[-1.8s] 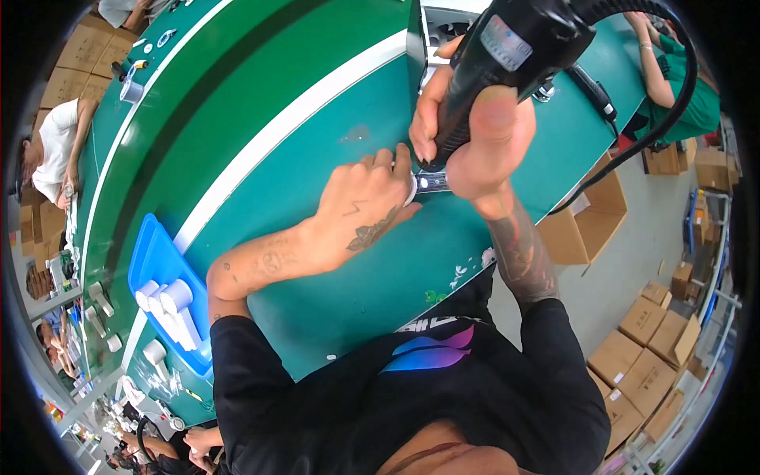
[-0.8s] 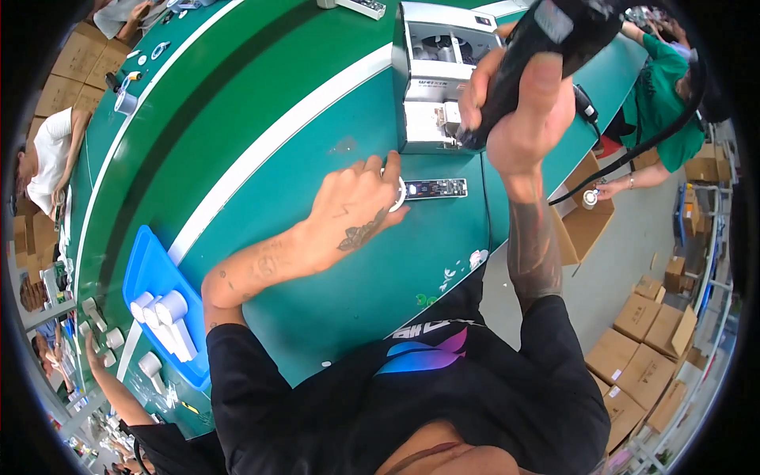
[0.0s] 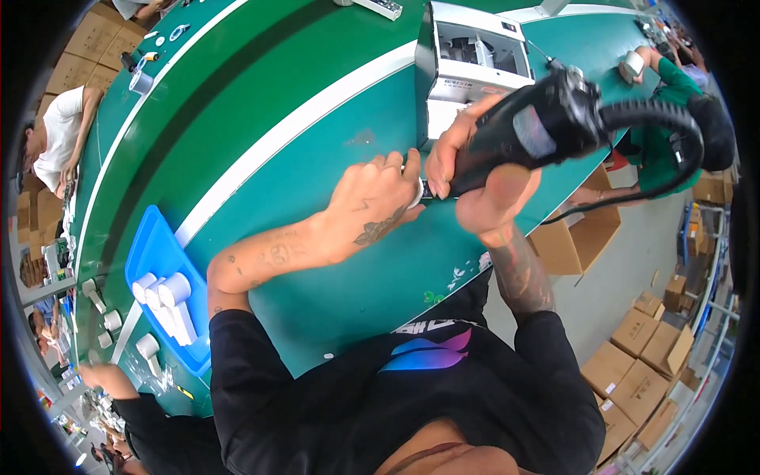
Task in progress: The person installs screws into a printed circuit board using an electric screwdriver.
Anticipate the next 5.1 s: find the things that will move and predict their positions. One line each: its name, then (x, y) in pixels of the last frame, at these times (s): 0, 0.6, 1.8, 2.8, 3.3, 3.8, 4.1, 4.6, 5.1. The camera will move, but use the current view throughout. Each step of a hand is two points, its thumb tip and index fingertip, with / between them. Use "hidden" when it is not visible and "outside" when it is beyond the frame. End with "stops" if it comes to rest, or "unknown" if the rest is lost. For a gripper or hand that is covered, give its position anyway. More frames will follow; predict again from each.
black corded electric screwdriver: (522, 131) (585, 187) (631, 111) (559, 123) (553, 126) (587, 71) (577, 94) (558, 99) (562, 132)
white handheld housing with circuit board: (419, 190) (347, 183) (170, 112) stops
white handheld housing with circuit board: (370, 5) (370, 5) (388, 140) (442, 177) (441, 176) (449, 180) (440, 181) stops
left hand: (412, 208)/(408, 158) (317, 189)/(324, 163) (345, 161)/(351, 144) (401, 196)/(401, 195) (404, 197)/(402, 194) (401, 200)/(403, 193) (412, 202)/(401, 192) stops
right hand: (520, 185)/(462, 104) (634, 223)/(595, 145) (671, 160)/(590, 41) (592, 158)/(523, 82) (579, 161)/(517, 97) (631, 105)/(552, 21) (619, 135)/(543, 47) (597, 132)/(523, 63) (598, 164)/(528, 99)

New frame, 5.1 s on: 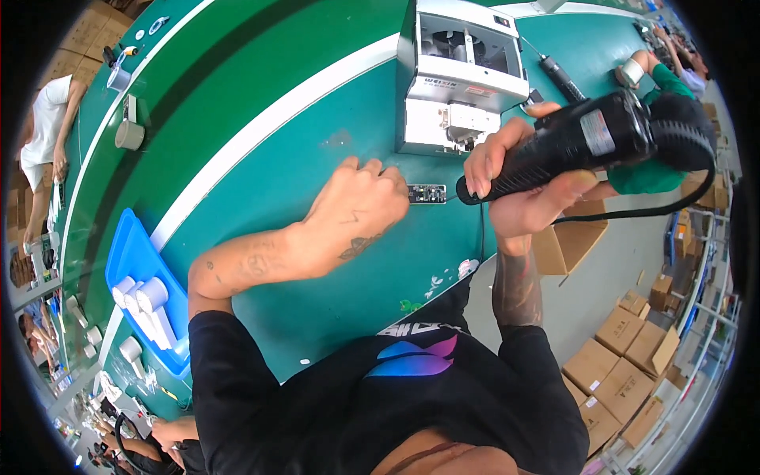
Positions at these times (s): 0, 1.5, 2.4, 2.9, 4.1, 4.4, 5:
black corded electric screwdriver: (558, 145) (503, 88) (555, 87) (510, 129) (526, 213) (560, 201) (571, 85)
white handheld housing with circuit board: (417, 194) (398, 199) (407, 206) (390, 205) (145, 77) stops
white handheld housing with circuit board: hidden hidden hidden hidden outside outside (412, 193)
left hand: (390, 209)/(378, 199) (383, 213)/(375, 167) (385, 215)/(395, 166) (384, 213)/(390, 167) outside outside (360, 200)/(364, 186)
right hand: (597, 187)/(521, 104) (540, 147)/(443, 64) (613, 139)/(502, 45) (550, 195)/(443, 100) (509, 235)/(508, 173) (582, 225)/(538, 154) (622, 130)/(522, 43)

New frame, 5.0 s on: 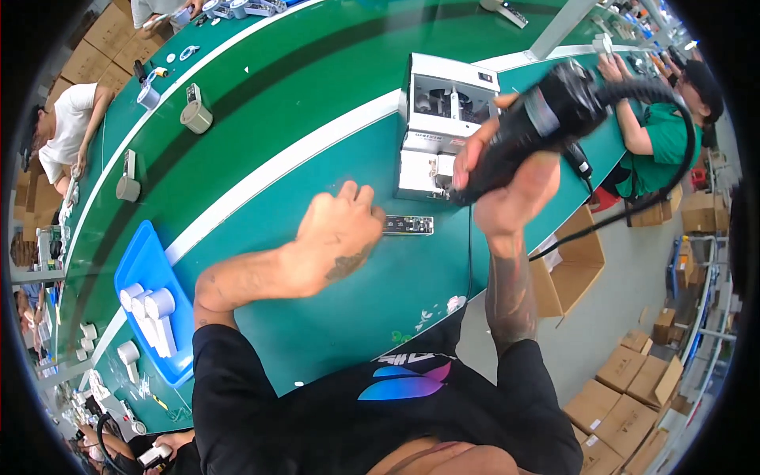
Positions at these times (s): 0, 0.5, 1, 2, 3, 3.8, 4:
black corded electric screwdriver: (528, 131) (518, 153) (512, 161) (527, 106) (511, 168) (523, 171) (520, 178)
right hand: (564, 161)/(494, 99) (550, 180)/(496, 114) (546, 185)/(494, 120) (573, 144)/(505, 69) (538, 210)/(478, 141) (573, 208)/(495, 135) (561, 211)/(492, 143)

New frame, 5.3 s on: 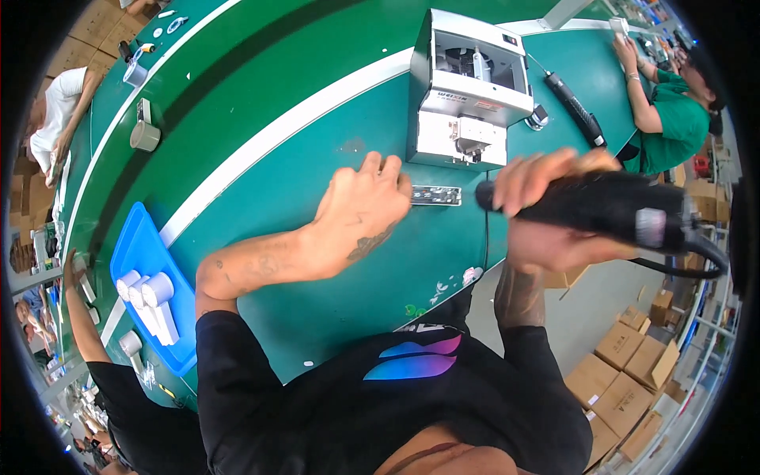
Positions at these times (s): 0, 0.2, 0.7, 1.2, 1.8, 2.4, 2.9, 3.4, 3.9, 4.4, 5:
black corded electric screwdriver: (588, 208) (573, 85) (500, 90) (499, 121) (556, 77) (508, 120) (511, 128) (518, 148) (519, 172) (546, 215) (548, 213)
white handheld housing with circuit board: (422, 195) (429, 196) (413, 195) (412, 200) (422, 205) (404, 204) (403, 204) (394, 203) (388, 206) (347, 262) (158, 124)
left hand: (385, 204)/(381, 193) (406, 210)/(399, 173) (389, 218)/(385, 164) (388, 221)/(386, 165) (389, 215)/(395, 165) (391, 216)/(394, 165) (392, 217)/(395, 165) (394, 214)/(393, 167) (395, 216)/(401, 168) (355, 233)/(363, 200) (299, 76)/(289, 42)
right hand: (633, 273)/(577, 149) (626, 139)/(536, 43) (547, 139)/(448, 62) (540, 180)/(444, 101) (610, 117)/(516, 47) (558, 163)/(453, 84) (566, 178)/(459, 92) (580, 199)/(476, 100) (576, 231)/(485, 121) (604, 257)/(541, 142) (576, 199)/(564, 185)

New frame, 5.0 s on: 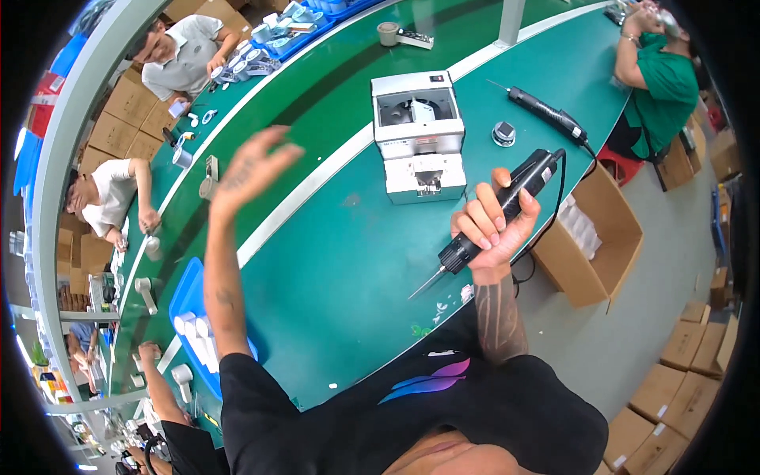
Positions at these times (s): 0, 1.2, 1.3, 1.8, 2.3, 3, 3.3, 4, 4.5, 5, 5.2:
black corded electric screwdriver: (501, 211) (513, 214) (520, 206) (493, 203) (481, 200) (500, 206) (498, 204) (490, 207) (550, 164) (425, 100) (464, 132)
white handheld housing with circuit board: (401, 36) (401, 36) (401, 36) (401, 36) (401, 36) (401, 36) (401, 36) (371, 59) (391, 220) (421, 229) (423, 229)
left hand: (296, 155)/(287, 131) (515, 411)/(546, 370) (526, 416)/(565, 373) (464, 460)/(484, 451) (439, 418)/(474, 397) outside/(270, 472) (331, 53)/(341, 41) (359, 65)/(362, 54) (380, 235)/(387, 202) (415, 240)/(416, 218) (417, 241)/(417, 224)
right hand: (527, 189)/(507, 181) (551, 194)/(530, 185) (558, 192)/(526, 178) (528, 192)/(496, 174) (514, 181)/(483, 172) (534, 189)/(503, 177) (528, 191)/(498, 178) (523, 193)/(491, 179) (589, 174)/(527, 109) (408, 123)/(407, 96) (462, 139)/(445, 113)

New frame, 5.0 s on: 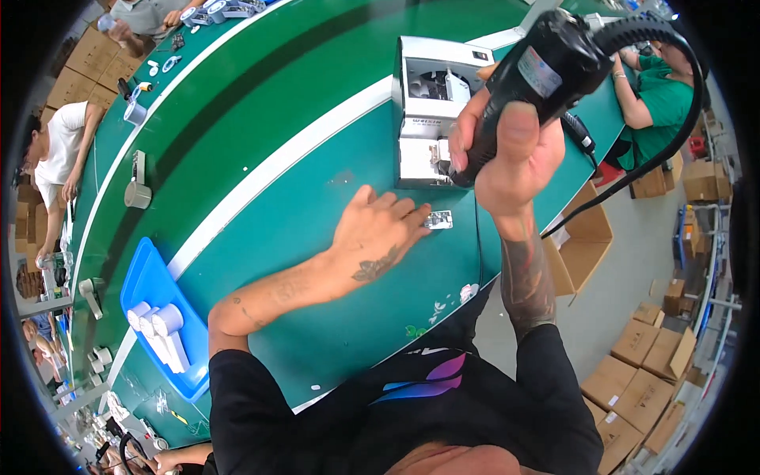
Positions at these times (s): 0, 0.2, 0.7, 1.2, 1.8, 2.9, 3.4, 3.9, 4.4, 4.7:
black corded electric screwdriver: (528, 93) (550, 142) (534, 135) (546, 158) (523, 112) (569, 141) (596, 142) (610, 153) (618, 126) (533, 87)
left hand: (422, 232)/(425, 206) (425, 233)/(424, 213) (425, 233)/(424, 215) (423, 237)/(426, 216) (414, 238)/(416, 218) (436, 187)/(428, 173) (440, 188)/(421, 182) (436, 192)/(423, 179) (389, 243)/(392, 238) (386, 240)/(390, 240)
right hand: (522, 121)/(485, 73) (570, 161)/(512, 104) (554, 153)/(500, 110) (571, 199)/(511, 136) (541, 155)/(483, 87) (608, 202)/(530, 82) (655, 213)/(571, 88) (676, 219)/(617, 94) (706, 174)/(592, 102) (547, 111)/(486, 64)

